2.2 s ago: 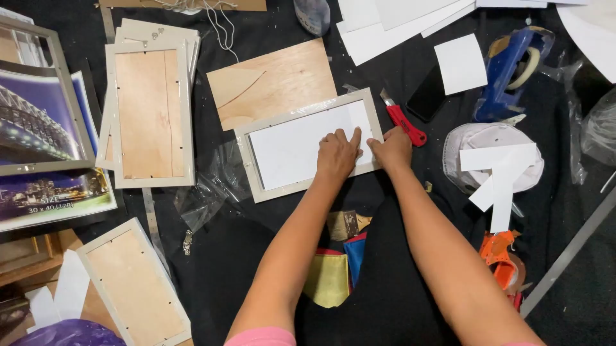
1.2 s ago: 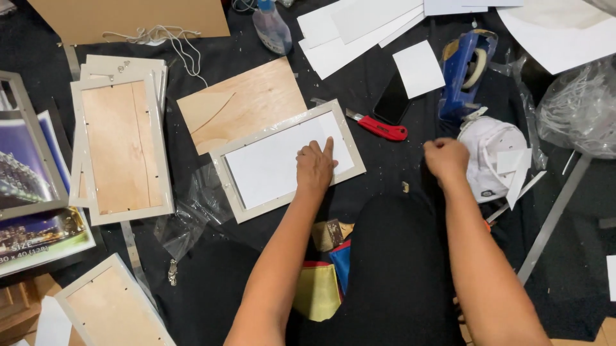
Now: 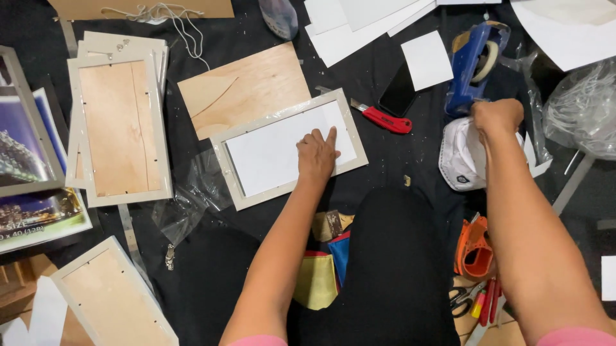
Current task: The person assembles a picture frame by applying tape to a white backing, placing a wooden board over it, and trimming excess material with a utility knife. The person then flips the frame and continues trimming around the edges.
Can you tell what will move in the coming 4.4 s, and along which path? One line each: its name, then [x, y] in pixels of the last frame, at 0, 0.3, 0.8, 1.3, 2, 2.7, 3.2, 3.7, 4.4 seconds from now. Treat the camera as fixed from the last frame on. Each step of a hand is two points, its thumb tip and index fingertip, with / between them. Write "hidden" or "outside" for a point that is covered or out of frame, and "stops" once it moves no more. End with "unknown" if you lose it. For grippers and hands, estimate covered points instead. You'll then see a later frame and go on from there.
right hand: [488, 113]/[490, 109] [484, 107]/[484, 109] [387, 131]/[385, 129] [336, 148]/[347, 131] [341, 145]/[364, 123] [469, 76]/[468, 87] [492, 80]/[489, 88] [481, 110]/[476, 117] [322, 123]/[334, 108]

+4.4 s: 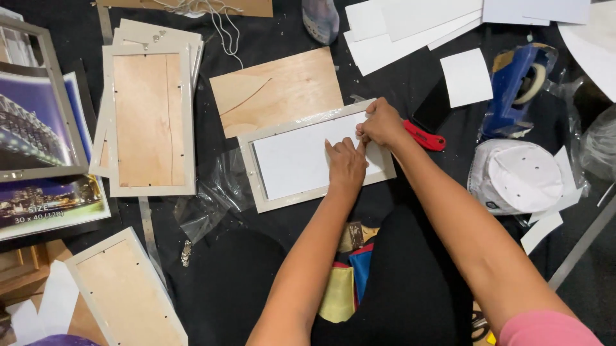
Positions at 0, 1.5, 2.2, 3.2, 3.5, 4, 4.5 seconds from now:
white paper strip: [567, 203] [567, 203] [567, 203] [529, 224] [414, 237] [344, 271] [327, 269]
left hand: [365, 163]/[359, 139] [383, 160]/[375, 124] [347, 192]/[321, 157] [384, 228]/[383, 211] [411, 260]/[402, 235] [320, 258]/[334, 275] [306, 257]/[314, 258]
right hand: [352, 133]/[366, 118] [522, 108]/[523, 117] [502, 141]/[499, 142] [546, 234]/[594, 231] [425, 247]/[468, 224] [357, 265]/[384, 252] [345, 254]/[372, 221]

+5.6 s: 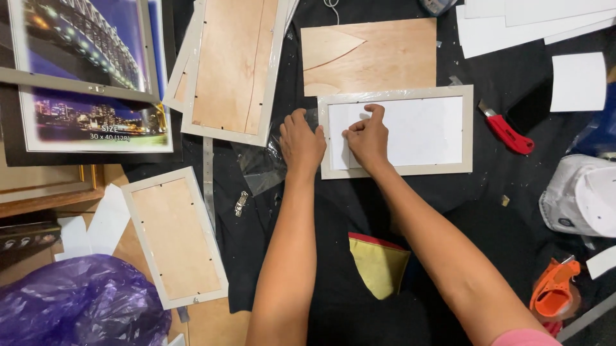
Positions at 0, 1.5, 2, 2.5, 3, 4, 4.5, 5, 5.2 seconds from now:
left hand: [319, 129]/[303, 113] [337, 155]/[336, 124] [337, 155]/[336, 124] [334, 150]/[334, 123] [330, 143]/[335, 125] [338, 155]/[335, 124] [339, 153]/[334, 122] [342, 152]/[339, 121] [346, 153]/[342, 120]
right hand: [349, 133]/[367, 109] [344, 136]/[363, 113] [383, 128]/[382, 127] [349, 141]/[361, 124] [348, 136]/[358, 130] [466, 105]/[464, 114] outside outside/[605, 144] outside/[611, 144]

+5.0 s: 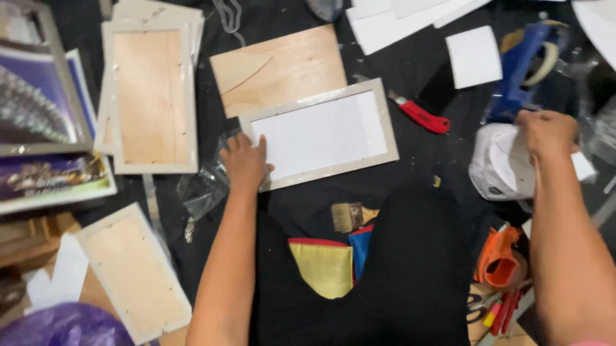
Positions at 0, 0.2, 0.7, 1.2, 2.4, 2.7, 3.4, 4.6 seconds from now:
clear plastic sheet: [204, 181] [204, 181] [204, 181] [204, 181] [204, 181] [204, 181] [204, 181] [217, 167]
left hand: [271, 165]/[262, 136] [275, 165]/[265, 135] [265, 161]/[262, 136] [257, 153]/[262, 136] [269, 161]/[264, 133] [267, 159]/[265, 132] [257, 152]/[257, 135] [204, 192]/[200, 193]
right hand: [571, 149]/[528, 109] [537, 117]/[530, 109] [290, 165]/[289, 149] [279, 165]/[287, 148] [540, 101]/[538, 105] [531, 149]/[544, 134] [271, 119]/[276, 107] [316, 169]/[323, 165]

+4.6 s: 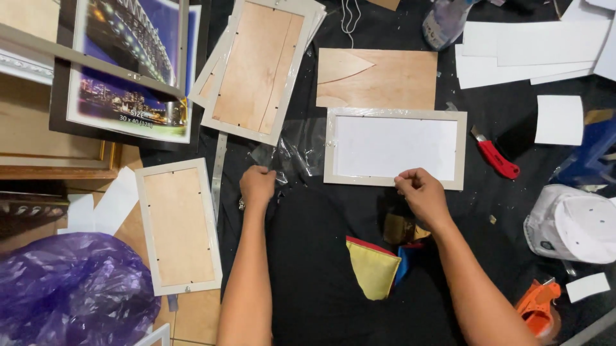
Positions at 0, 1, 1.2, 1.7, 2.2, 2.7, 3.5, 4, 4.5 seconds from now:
light gray picture frame: [396, 148] [396, 148] [396, 148] [396, 148] [394, 149] [393, 148] [394, 148] [391, 149] [463, 131]
thin wooden backing board: [376, 79] [376, 79] [376, 79] [376, 79] [376, 79] [379, 77] [385, 72] [390, 113] [364, 158]
clear plastic sheet: [289, 152] [405, 145] [398, 144] stops
left hand: [272, 171]/[265, 171] [362, 142]/[347, 127] [359, 151]/[349, 133] [342, 153]/[330, 142] [332, 149]/[332, 147] [345, 94]/[319, 97] [367, 87]/[324, 78] [325, 136]/[338, 125] [279, 160]/[276, 143]
right hand: [398, 180]/[401, 179] [481, 146]/[490, 147] [428, 149]/[425, 142] [430, 155]/[436, 149] [448, 156]/[466, 156] [449, 155]/[465, 157] [449, 156]/[465, 158] [451, 154]/[467, 156] [438, 157]/[435, 146]

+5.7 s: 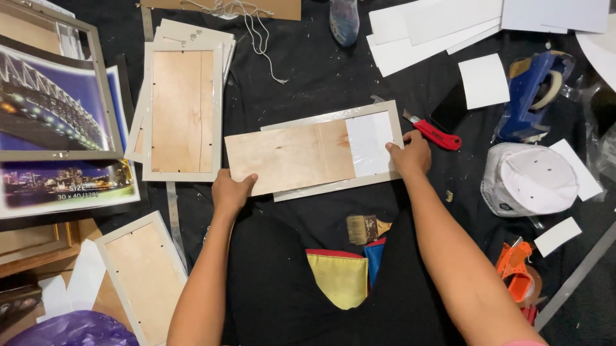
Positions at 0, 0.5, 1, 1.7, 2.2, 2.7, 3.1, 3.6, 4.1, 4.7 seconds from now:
thin wooden backing board: [292, 157] [301, 155] [324, 151] [334, 148] [335, 149] [325, 151] [319, 151] [317, 153] [320, 152] [330, 151]
left hand: [254, 175]/[231, 174] [264, 173]/[240, 170] [287, 169]/[261, 157] [283, 175]/[274, 156] [281, 173]/[275, 153] [264, 162]/[263, 156] [269, 161]/[266, 157] [276, 161]/[265, 156] [272, 159]/[266, 156] [292, 172]/[292, 140]
right hand: [391, 144]/[405, 140] [390, 143]/[404, 140] [388, 139]/[403, 139] [384, 146]/[403, 140] [385, 145]/[404, 139] [283, 171]/[310, 143] [268, 180]/[296, 143] [266, 180]/[294, 148] [268, 179]/[288, 144] [325, 186]/[323, 179]

